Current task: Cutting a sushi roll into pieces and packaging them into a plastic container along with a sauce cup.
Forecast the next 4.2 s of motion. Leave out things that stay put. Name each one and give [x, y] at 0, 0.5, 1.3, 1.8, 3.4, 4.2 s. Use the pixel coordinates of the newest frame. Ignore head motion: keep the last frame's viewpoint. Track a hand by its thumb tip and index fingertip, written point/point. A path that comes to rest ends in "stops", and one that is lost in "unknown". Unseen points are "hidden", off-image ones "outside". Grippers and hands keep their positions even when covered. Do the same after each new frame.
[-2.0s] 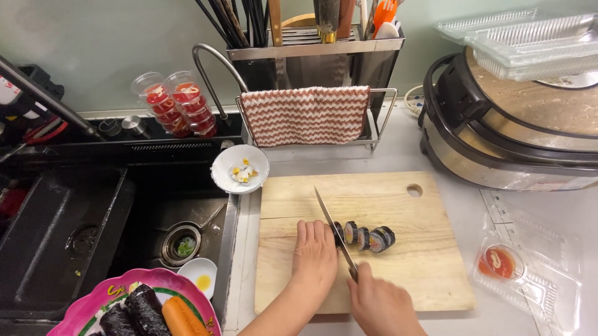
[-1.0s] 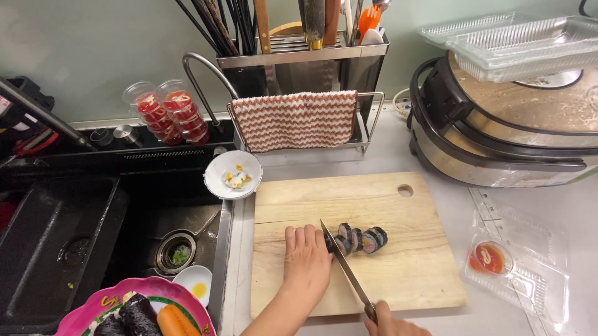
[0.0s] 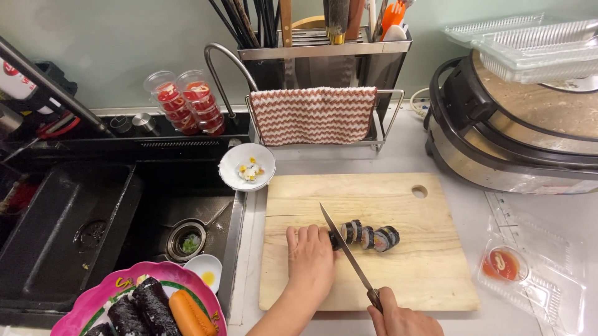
kitchen knife with wooden handle: [354, 263] [348, 259] [337, 243] [340, 250] [364, 249] [429, 247]
sushi roll end piece: [331, 240] hidden hidden hidden [290, 236] [244, 172]
left hand: [338, 251]/[324, 240] [335, 250]/[324, 241] [320, 248]/[321, 238] [317, 250]/[321, 235] [277, 248]/[282, 210] [245, 180]/[245, 160]
right hand: [369, 309]/[388, 307] [364, 306]/[380, 302] [351, 285]/[365, 282] [354, 295]/[367, 292] [380, 295]/[386, 288] [435, 287]/[450, 272]

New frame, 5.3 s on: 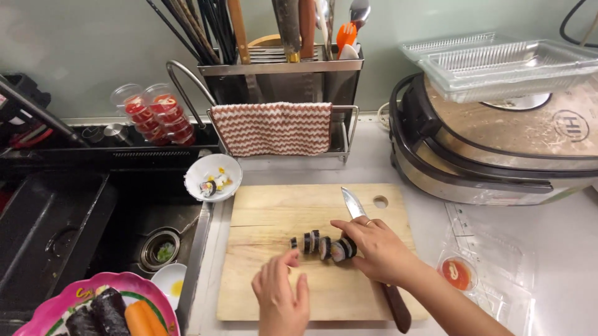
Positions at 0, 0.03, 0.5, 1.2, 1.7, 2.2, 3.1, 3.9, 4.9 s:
sushi slice: [348, 246] [348, 247] [393, 241] [490, 286] [488, 282] [484, 276] stops
sushi slice: [337, 251] [337, 251] [337, 251] [337, 251] [337, 251] [337, 251] [466, 253] [489, 283] hidden
left hand: [303, 275]/[298, 254] [310, 280]/[305, 258] [394, 317]/[406, 315] [441, 307]/[453, 310] [446, 308]/[454, 312] [447, 307]/[448, 297] [419, 310]/[411, 305] outside/[453, 319] [371, 288]/[376, 276]
right hand: [355, 258]/[334, 222] [356, 259]/[335, 223] [390, 255]/[394, 223] [483, 297]/[505, 275] [486, 296]/[497, 274] [494, 290]/[494, 270] [468, 262]/[474, 241] [497, 297]/[504, 279] [474, 273]/[449, 243]

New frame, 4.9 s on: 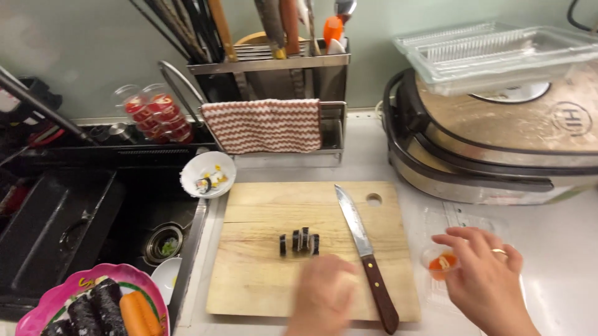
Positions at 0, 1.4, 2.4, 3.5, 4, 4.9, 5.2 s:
sushi slice: [283, 245] [278, 236] [500, 278] [504, 283] [500, 282] [495, 277] [495, 277]
left hand: [348, 284]/[353, 272] [289, 245]/[269, 216] [493, 285]/[525, 257] [489, 279]/[540, 257] [487, 280]/[540, 256] [475, 290]/[491, 241] [486, 283]/[483, 246]
right hand: [462, 273]/[438, 242] [479, 283]/[478, 263] [505, 299]/[512, 285] [503, 299]/[521, 271] [503, 295]/[515, 279] [500, 292]/[525, 268] [487, 290]/[516, 266]

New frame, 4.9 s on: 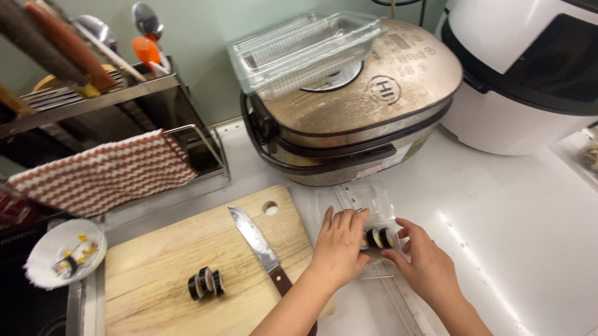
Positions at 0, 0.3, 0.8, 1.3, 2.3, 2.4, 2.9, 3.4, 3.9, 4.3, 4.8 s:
sushi slice: [218, 283] [218, 283] [218, 283] [221, 286] [379, 261] [381, 259] stops
sushi slice: [206, 280] [206, 280] [206, 280] [206, 280] [206, 280] [206, 280] [206, 280] [206, 280] [206, 281] [219, 288] [368, 266]
left hand: [369, 259]/[366, 211] [375, 249]/[363, 218] [176, 303]/[182, 259] [176, 313]/[157, 280] [370, 275]/[369, 256] [374, 269]/[372, 254] [378, 268]/[372, 260] [244, 293]/[241, 270] [191, 322]/[175, 300] [215, 315]/[208, 299] [352, 281]/[355, 266]
right hand: [385, 253]/[398, 223] [378, 254]/[394, 222] [348, 246]/[350, 225] [221, 302]/[210, 269] [381, 278]/[390, 242] [387, 274]/[391, 241] [391, 267]/[395, 252] [342, 255]/[333, 248] [203, 295]/[192, 265] [213, 301]/[205, 272] [370, 285]/[384, 249]

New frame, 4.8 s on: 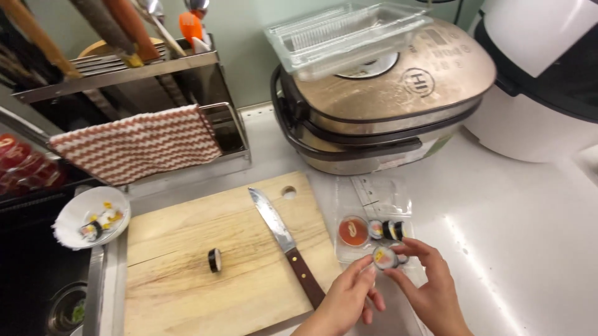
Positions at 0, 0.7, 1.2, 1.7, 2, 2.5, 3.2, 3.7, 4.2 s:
sushi slice: [215, 260] [215, 260] [215, 260] [215, 260] [232, 257] [372, 267] [376, 253] [371, 249] [369, 249]
left hand: [372, 268]/[374, 256] [385, 254]/[374, 254] [368, 265]/[357, 255] [195, 289]/[183, 272] [228, 288]/[215, 268] [363, 280]/[363, 266] [375, 273]/[357, 253] [375, 271]/[352, 248] [382, 276]/[349, 251]
right hand: [388, 273]/[405, 240] [391, 260]/[390, 249] [393, 249]/[395, 241] [220, 269]/[216, 237] [229, 271]/[219, 239] [371, 281]/[376, 259] [379, 266]/[385, 244] [373, 259]/[379, 233] [425, 234]/[422, 226]

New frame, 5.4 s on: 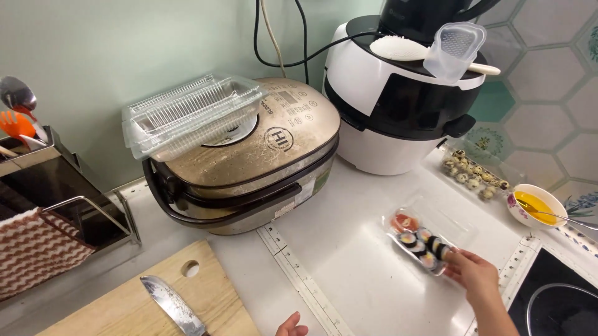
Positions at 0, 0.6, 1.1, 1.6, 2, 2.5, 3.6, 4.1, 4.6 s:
sushi slice: [423, 234] hidden hidden hidden hidden [408, 256] hidden hidden hidden
sushi slice: [434, 244] hidden hidden hidden hidden [418, 266] hidden hidden hidden
sushi slice: [428, 259] hidden hidden hidden hidden [416, 283] hidden hidden hidden
sushi slice: [444, 251] hidden hidden hidden hidden [428, 275] hidden hidden hidden
clear plastic clamshell container: [429, 234] hidden hidden [410, 241] [410, 241] [410, 241] hidden hidden hidden
clear plastic clamshell container: [192, 114] [192, 114] [175, 116] [145, 27] [362, 194] [278, 308] stops
right hand: [444, 255]/[452, 253] [360, 143]/[335, 137] [194, 115]/[193, 122] outside [341, 275]/[341, 279] [277, 329]/[275, 311] outside outside/[201, 334] outside/[219, 320]

